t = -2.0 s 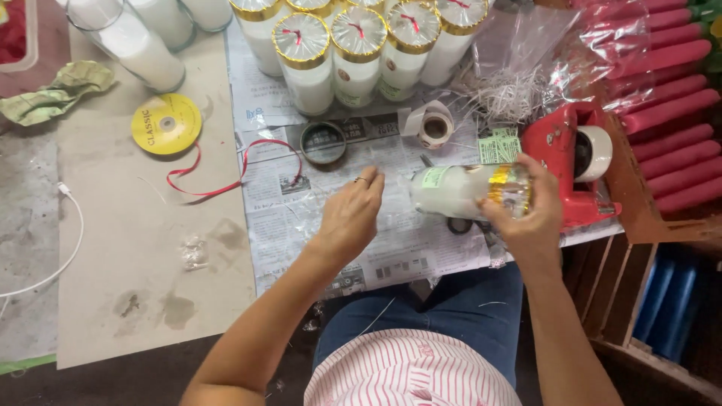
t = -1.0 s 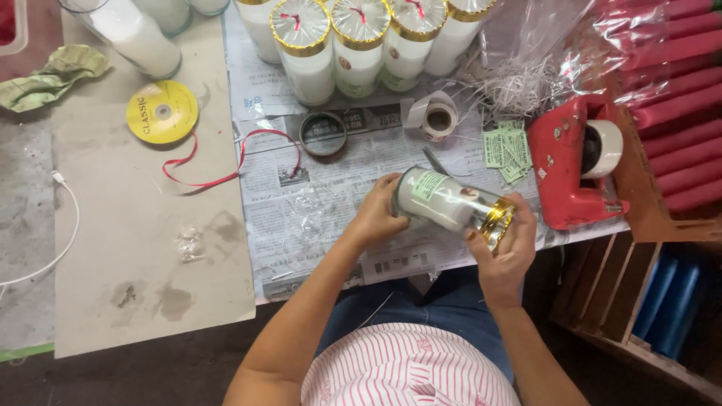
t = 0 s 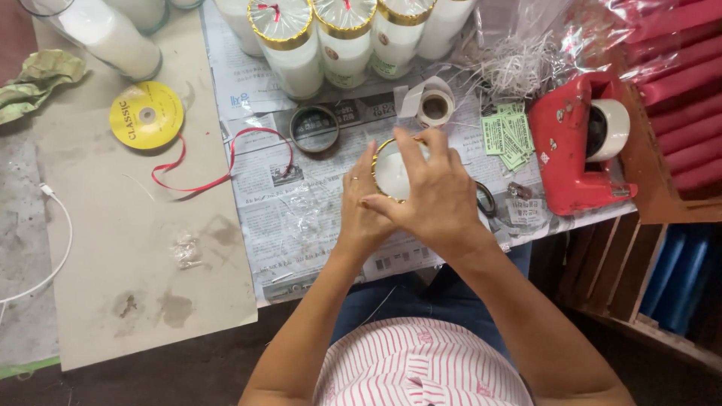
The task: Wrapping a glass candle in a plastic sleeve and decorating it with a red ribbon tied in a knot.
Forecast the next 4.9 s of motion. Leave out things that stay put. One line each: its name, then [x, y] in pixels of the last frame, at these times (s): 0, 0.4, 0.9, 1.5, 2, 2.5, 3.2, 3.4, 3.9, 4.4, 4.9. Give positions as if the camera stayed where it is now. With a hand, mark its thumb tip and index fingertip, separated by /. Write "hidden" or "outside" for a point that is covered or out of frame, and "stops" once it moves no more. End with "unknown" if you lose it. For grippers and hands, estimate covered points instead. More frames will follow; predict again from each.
white glass candle with gold rim: [399, 171] [370, 177] [410, 172] [421, 173] [421, 173] [421, 173] [421, 173] [421, 173] [418, 148] [410, 163] [418, 180]
clear plastic sleeve: [399, 171] [374, 178] [414, 172] [418, 163] [433, 166] [443, 167] [454, 177] [456, 180] [469, 149] [406, 163] [395, 182]
left hand: [415, 215]/[380, 153] [404, 213]/[362, 157] [408, 210]/[386, 145] [378, 153]/[375, 131] [398, 177]/[399, 92] [400, 128]/[385, 124] [480, 176]/[488, 80] [470, 150]/[462, 140] [483, 83]/[466, 100] [340, 123]/[338, 129] [290, 164]/[294, 167]
right hand: [369, 199]/[400, 131] [421, 187]/[416, 174] [448, 177]/[442, 163] [471, 146]/[467, 141] [510, 190]/[502, 127] [541, 132]/[555, 119] [482, 198]/[485, 184] [440, 209]/[443, 186] [453, 179]/[458, 140] [514, 173]/[506, 171] [508, 171]/[503, 175]

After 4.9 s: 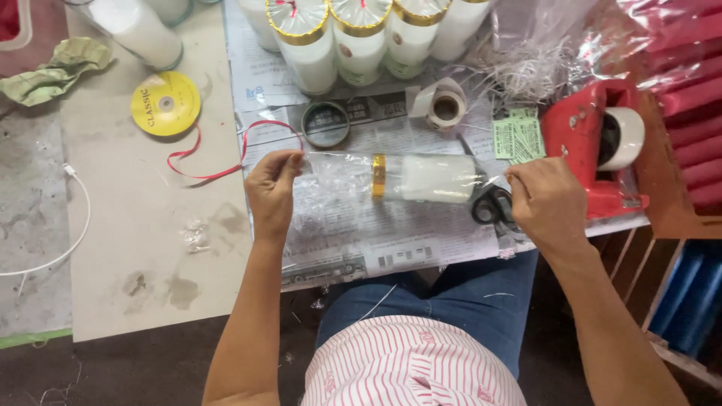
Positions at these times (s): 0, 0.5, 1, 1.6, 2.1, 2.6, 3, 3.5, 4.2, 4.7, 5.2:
clear plastic sleeve: [400, 178] [400, 177] [401, 176] [403, 175] [412, 174] [415, 176] [414, 174] [412, 175] [414, 177] stops
left hand: [298, 155]/[302, 157] [340, 205]/[329, 160] [287, 217]/[272, 188] [313, 158]/[298, 176] [401, 181]/[392, 161] [392, 191]/[391, 168] [395, 173]/[383, 176] [389, 173]/[382, 177] [389, 175]/[378, 180] [386, 168]/[376, 173] [389, 179]/[400, 173]
right hand: [515, 173]/[510, 177] [514, 173]/[509, 173] [515, 174]/[510, 175] [513, 173]/[512, 175] [509, 175]/[509, 175] [462, 188]/[466, 160] [471, 177]/[473, 173] [465, 176]/[464, 170] [473, 178]/[476, 176] [469, 176]/[476, 173] [494, 171]/[495, 179]

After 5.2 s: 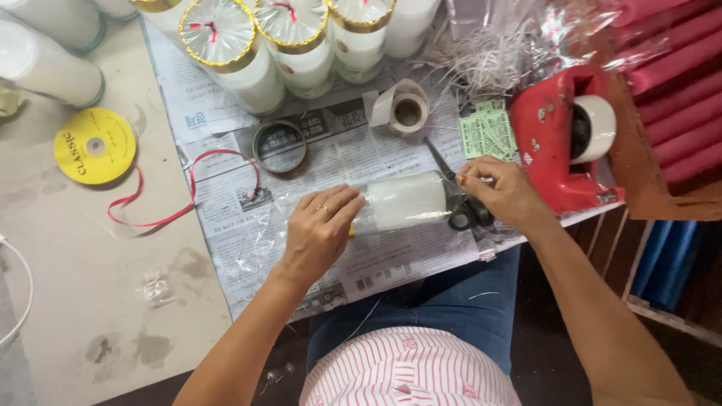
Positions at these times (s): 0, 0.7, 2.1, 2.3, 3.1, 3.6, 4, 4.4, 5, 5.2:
white glass candle with gold rim: [397, 203] [394, 195] [390, 193] [388, 192] [393, 199] [391, 196] [383, 201] [387, 198] [427, 195] [422, 194]
clear plastic sleeve: [381, 206] [375, 202] [372, 200] [371, 198] [373, 204] [372, 202] [357, 212] [366, 205] [427, 195] [422, 194]
left hand: [354, 209]/[364, 201] [358, 219]/[358, 188] [346, 218]/[351, 185] [344, 217]/[350, 185] [360, 220]/[356, 187] [361, 226]/[350, 190] [358, 230]/[343, 188] [358, 232]/[343, 181] [430, 217]/[410, 166] [415, 228]/[397, 167]
right hand: [464, 180]/[466, 187] [610, 186]/[606, 180] [417, 166]/[422, 142] [419, 139]/[422, 128] [630, 191]/[630, 188] [501, 242]/[496, 239] [358, 205]/[361, 196] [355, 155]/[357, 146] [401, 225]/[426, 193] [405, 226]/[441, 179]

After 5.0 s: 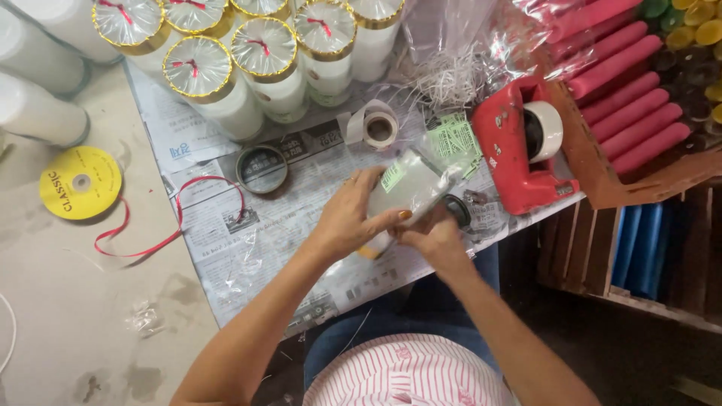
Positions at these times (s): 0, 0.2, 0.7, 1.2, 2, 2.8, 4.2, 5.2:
white glass candle with gold rim: [404, 197] [399, 196] [398, 202] [395, 202] [402, 201] [398, 202] [401, 202] [389, 201]
clear plastic sleeve: [404, 197] [399, 196] [401, 207] [397, 202] [404, 201] [400, 203] [402, 202] [385, 201]
left hand: [408, 216]/[386, 172] [395, 227]/[373, 172] [401, 191]/[403, 161] [405, 215]/[407, 185] [411, 212]/[406, 188] [402, 200]/[400, 190] [397, 203]/[397, 201] [350, 229]/[347, 211]
right hand: [384, 228]/[404, 197] [387, 229]/[416, 182] [400, 230]/[411, 200] [406, 206]/[406, 209] [584, 169]/[585, 173] [441, 222]/[432, 206] [584, 206]/[587, 206] [394, 213]/[397, 160]

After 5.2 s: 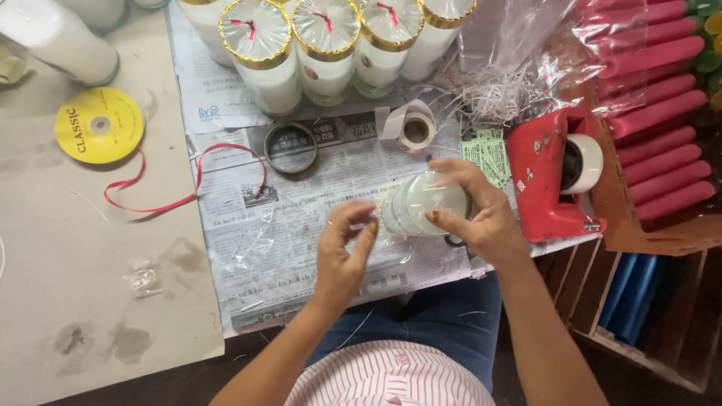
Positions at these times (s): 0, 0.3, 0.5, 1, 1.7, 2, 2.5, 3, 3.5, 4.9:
white glass candle with gold rim: [423, 205] [421, 212] [431, 229] [433, 213] [441, 206] [432, 210] [414, 210] stops
clear plastic sleeve: [420, 205] [417, 211] [428, 227] [431, 224] [451, 196] [447, 206] [426, 209] stops
left hand: [377, 226]/[377, 207] [381, 226]/[429, 242] [381, 198]/[433, 212] [450, 248]/[428, 176] [443, 189]/[441, 202] [446, 198]/[445, 210] [368, 188]/[364, 171] [434, 108]/[440, 110] [446, 87]/[457, 83] [462, 100]/[467, 90]
right hand: [428, 219]/[440, 166] [416, 192]/[410, 180] [440, 181]/[425, 195] [428, 246]/[463, 176] [398, 222]/[415, 184] [399, 212]/[412, 189] [499, 166]/[489, 122] [508, 97]/[506, 85] [475, 62]/[477, 60] [509, 97]/[515, 78]

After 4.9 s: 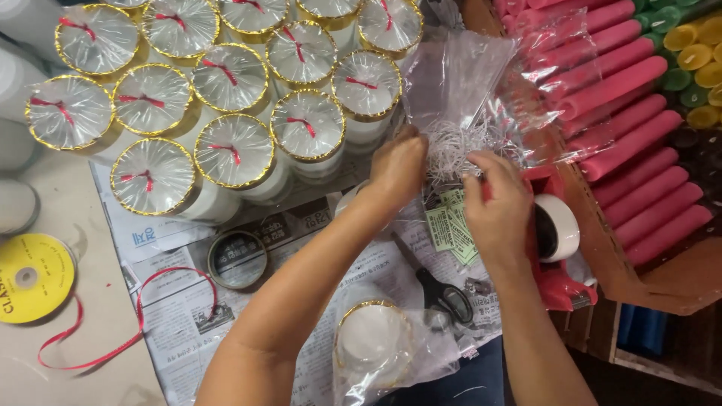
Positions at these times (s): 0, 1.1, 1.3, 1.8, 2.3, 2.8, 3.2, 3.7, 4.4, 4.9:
clear plastic sleeve: [387, 352] [387, 352] [387, 352] [387, 352] [387, 352] [387, 352] [387, 352] [387, 352] [382, 342] [379, 335]
white twist tie: hidden [421, 195] [452, 224] [462, 259] [496, 287] [507, 312] [517, 333] [519, 317] [466, 393] [444, 301]
left hand: [420, 162]/[423, 151] [419, 200]/[421, 202] [427, 231]/[427, 221] [467, 250]/[476, 243] [494, 299]/[475, 247] [507, 300]/[483, 270] [480, 292]/[490, 304] [478, 295]/[485, 312] [503, 331]/[522, 328] [392, 384]/[380, 308]
right hand: [463, 173]/[465, 154] [433, 197]/[425, 185] [431, 202]/[423, 197] [446, 263]/[442, 266] [465, 259]/[482, 273] [503, 283]/[502, 294] [522, 370]/[531, 361] [564, 330]/[540, 326] [537, 346]/[501, 365] [404, 356]/[407, 278]

